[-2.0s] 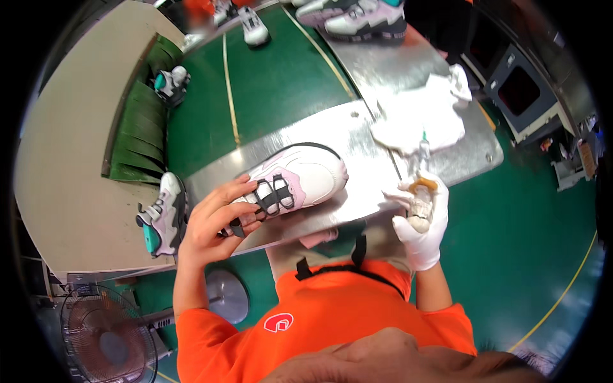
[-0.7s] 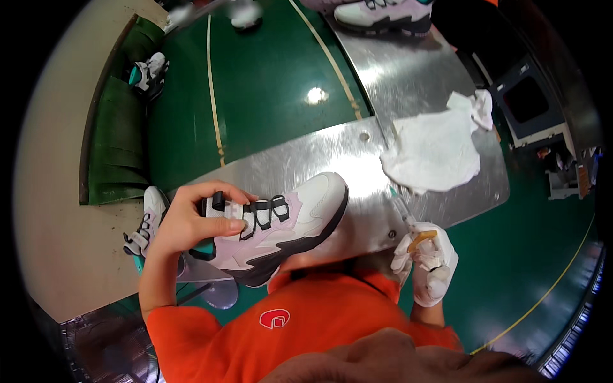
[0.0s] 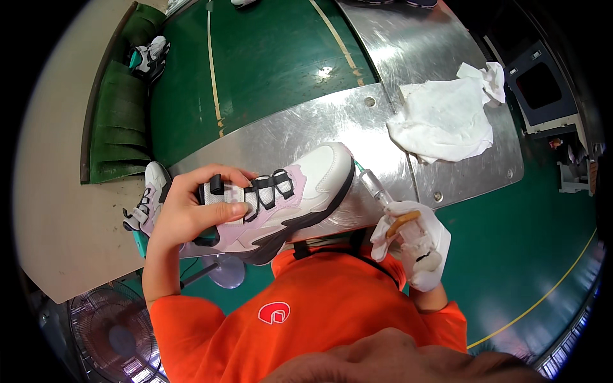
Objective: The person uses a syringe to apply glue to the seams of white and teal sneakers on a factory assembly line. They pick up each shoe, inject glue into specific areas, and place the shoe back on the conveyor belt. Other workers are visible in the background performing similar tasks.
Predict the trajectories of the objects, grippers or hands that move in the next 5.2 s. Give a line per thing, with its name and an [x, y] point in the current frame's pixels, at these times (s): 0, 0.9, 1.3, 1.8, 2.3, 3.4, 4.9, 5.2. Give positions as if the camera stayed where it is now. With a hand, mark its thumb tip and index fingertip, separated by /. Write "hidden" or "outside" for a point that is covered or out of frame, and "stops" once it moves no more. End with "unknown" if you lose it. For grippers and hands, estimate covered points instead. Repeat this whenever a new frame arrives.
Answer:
glue syringe with teal tip: [393, 208] [452, 160] [449, 167] [452, 177] [443, 157] [437, 151] [387, 237] [388, 238]
white, pink and teal sneaker: [278, 203] [254, 148] [254, 25] outside stops
white, pink and teal sneaker: outside outside outside outside [351, 53] [255, 217] [271, 229] [270, 232]
left hand: [243, 209]/[243, 188] [215, 143]/[210, 131] [235, 3]/outside outside [360, 66]/[329, 29] [230, 248]/[227, 240] [250, 266]/[247, 257] [264, 276]/[249, 262]
right hand: [400, 286]/[385, 204] [412, 196]/[447, 153] [414, 197]/[448, 166] [439, 186]/[419, 195] [411, 188]/[438, 154] [421, 186]/[430, 146] [452, 300]/[396, 241] [444, 300]/[401, 244]

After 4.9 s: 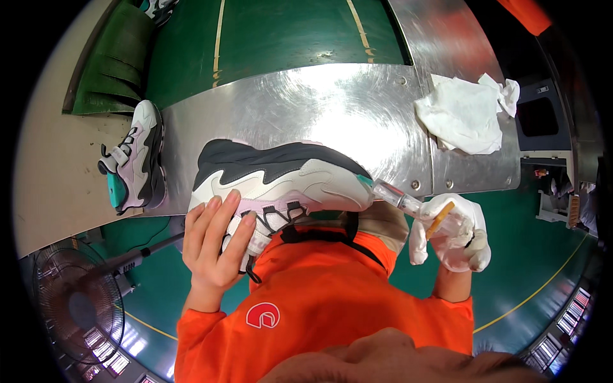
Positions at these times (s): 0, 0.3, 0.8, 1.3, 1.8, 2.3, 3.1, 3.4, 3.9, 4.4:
glue syringe with teal tip: [417, 207] [414, 210] [415, 229] [412, 240] [387, 226] [368, 201] [377, 207] [423, 211] [279, 91] [320, 116]
white, pink and teal sneaker: [278, 187] [276, 190] [276, 189] [278, 188] [291, 169] [287, 146] [272, 149] [274, 165] [258, 137] [260, 140]
left hand: [249, 227]/[250, 214] [266, 240]/[253, 220] [266, 236]/[253, 220] [272, 238]/[257, 218] [254, 213]/[253, 174] [258, 170]/[254, 117] [354, 148]/[357, 130] [270, 126]/[298, 62] [172, 88]/[187, 66] [175, 89]/[195, 75]
right hand: [479, 274]/[422, 214] [465, 278]/[424, 219] [459, 300]/[410, 225] [444, 320]/[408, 230] [361, 295]/[380, 228] [347, 264]/[361, 214] [366, 274]/[369, 209] [433, 334]/[421, 232] [348, 163]/[293, 84] [388, 160]/[329, 116]

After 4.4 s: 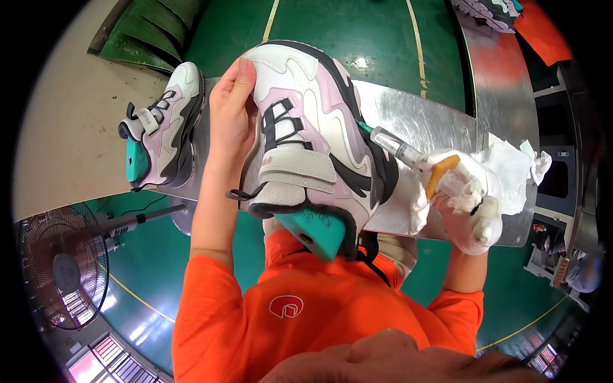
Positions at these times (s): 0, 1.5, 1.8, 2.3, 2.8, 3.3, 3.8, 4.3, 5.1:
glue syringe with teal tip: [420, 162] [494, 210] [497, 204] [487, 200] [483, 199] [491, 224] [474, 252] [473, 254] [462, 260]
white, pink and teal sneaker: [311, 144] outside stops
white, pink and teal sneaker: [484, 11] [484, 11] [484, 11] [445, 43] [395, 172] [364, 199] [361, 197] [372, 202] [369, 213]
left hand: [244, 62]/[268, 54] outside outside [401, 44]/[398, 36] [389, 271]/[421, 242] [327, 225]/[339, 221] [329, 236]/[338, 234] [320, 232]/[336, 232] [328, 253]/[333, 249]
right hand: [480, 235]/[414, 157] [462, 218]/[486, 205] [465, 219]/[490, 206] [449, 211]/[482, 197] [462, 214]/[484, 190] [475, 247]/[487, 216] [512, 320]/[473, 248] [501, 317]/[471, 248] [475, 321]/[464, 260]

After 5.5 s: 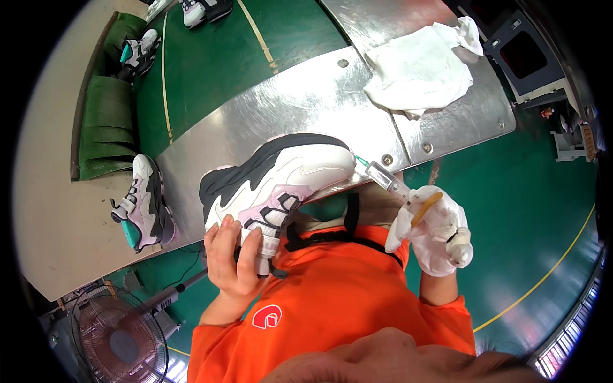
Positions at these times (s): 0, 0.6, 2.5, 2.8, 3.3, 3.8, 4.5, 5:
glue syringe with teal tip: [404, 193] [373, 190] [186, 105] [203, 92] [264, 61] [426, 117] [424, 124] [414, 100]
white, pink and teal sneaker: [273, 189] [279, 156] [223, 156] [226, 146] [232, 138] outside outside outside
white, pink and teal sneaker: hidden hidden hidden hidden outside outside outside [220, 124]
left hand: [278, 242]/[254, 228] [247, 206]/[228, 171] [152, 111]/[166, 78] [156, 108]/[168, 91] [174, 90]/[188, 79] [177, 6]/[191, 8] outside [218, 150]/[205, 141]
right hand: [460, 265]/[405, 189] [367, 262]/[365, 199] [269, 183]/[210, 94] [250, 129]/[218, 86] [335, 89]/[283, 54] [387, 152]/[417, 125] [388, 154]/[409, 132] [397, 124]/[415, 93]

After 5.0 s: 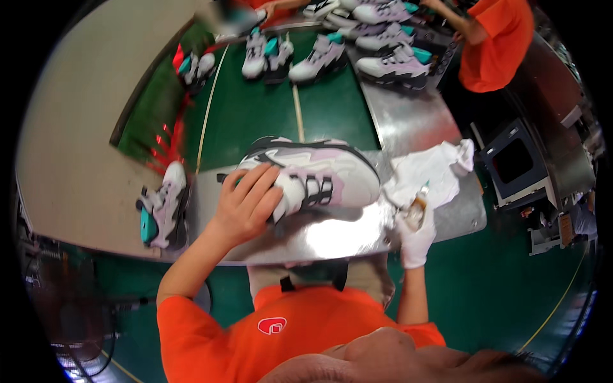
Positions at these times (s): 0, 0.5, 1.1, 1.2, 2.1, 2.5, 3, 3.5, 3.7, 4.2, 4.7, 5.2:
glue syringe with teal tip: [420, 201] [426, 216] [348, 219] [343, 218] [337, 214] [360, 221] [391, 238] [402, 244] [403, 248] [396, 256] [372, 258] [364, 262]
white, pink and teal sneaker: [308, 177] [288, 239] [281, 231] [278, 231] [279, 231] [286, 229] [296, 231] [308, 236] [309, 235] [310, 232] [319, 213] [331, 210]
left hand: [281, 193]/[285, 183] [266, 261]/[270, 256] [274, 258]/[274, 253] [275, 258]/[275, 252] [274, 258]/[277, 252] [270, 255]/[274, 249] [267, 252]/[274, 245] [285, 269]/[286, 258] [282, 267]/[286, 256] [284, 267]/[288, 245] [282, 234]/[288, 194] [313, 225]/[324, 178]
right hand: [403, 216]/[421, 196] [413, 236]/[422, 210] [415, 245]/[365, 223] [409, 241]/[354, 217] [375, 230]/[346, 215] [401, 242]/[373, 220] [436, 262]/[395, 238] [444, 272]/[404, 245] [442, 279]/[399, 249] [405, 304]/[391, 255] [360, 308]/[370, 262] [348, 306]/[358, 268]

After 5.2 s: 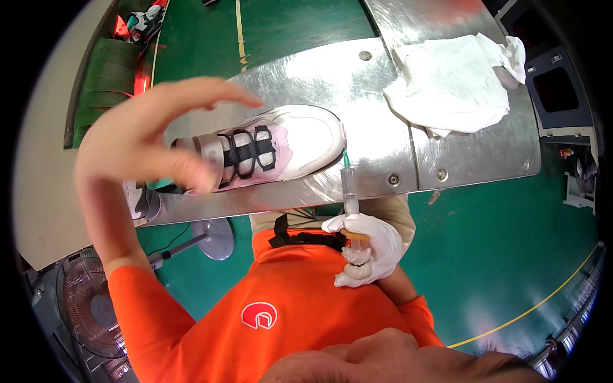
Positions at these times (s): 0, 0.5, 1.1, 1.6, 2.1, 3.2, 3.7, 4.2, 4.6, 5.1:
glue syringe with teal tip: [352, 211] [384, 215] [153, 140] [240, 40] [365, 174] [359, 169] [390, 183] [448, 156] [379, 212] [365, 217]
white, pink and teal sneaker: [261, 150] [226, 164] [181, 163] [218, 145] [234, 144] [236, 192] [236, 186] [238, 178] [238, 181] [238, 183]
left hand: [219, 190]/[253, 98] [283, 147]/[305, 102] [122, 140]/[135, 103] [162, 153]/[169, 149] [246, 164]/[207, 114] [219, 226]/[199, 226] [216, 218]/[193, 208] [213, 212]/[186, 193] [215, 216]/[188, 202] [216, 219]/[190, 204]
right hand: [330, 274]/[340, 223] [400, 326]/[380, 222] [171, 238]/[182, 125] [325, 157]/[261, 43] [332, 216]/[366, 153] [336, 212]/[320, 167] [363, 230]/[373, 176] [397, 194]/[439, 141] [426, 298]/[384, 199] [391, 308]/[367, 215]

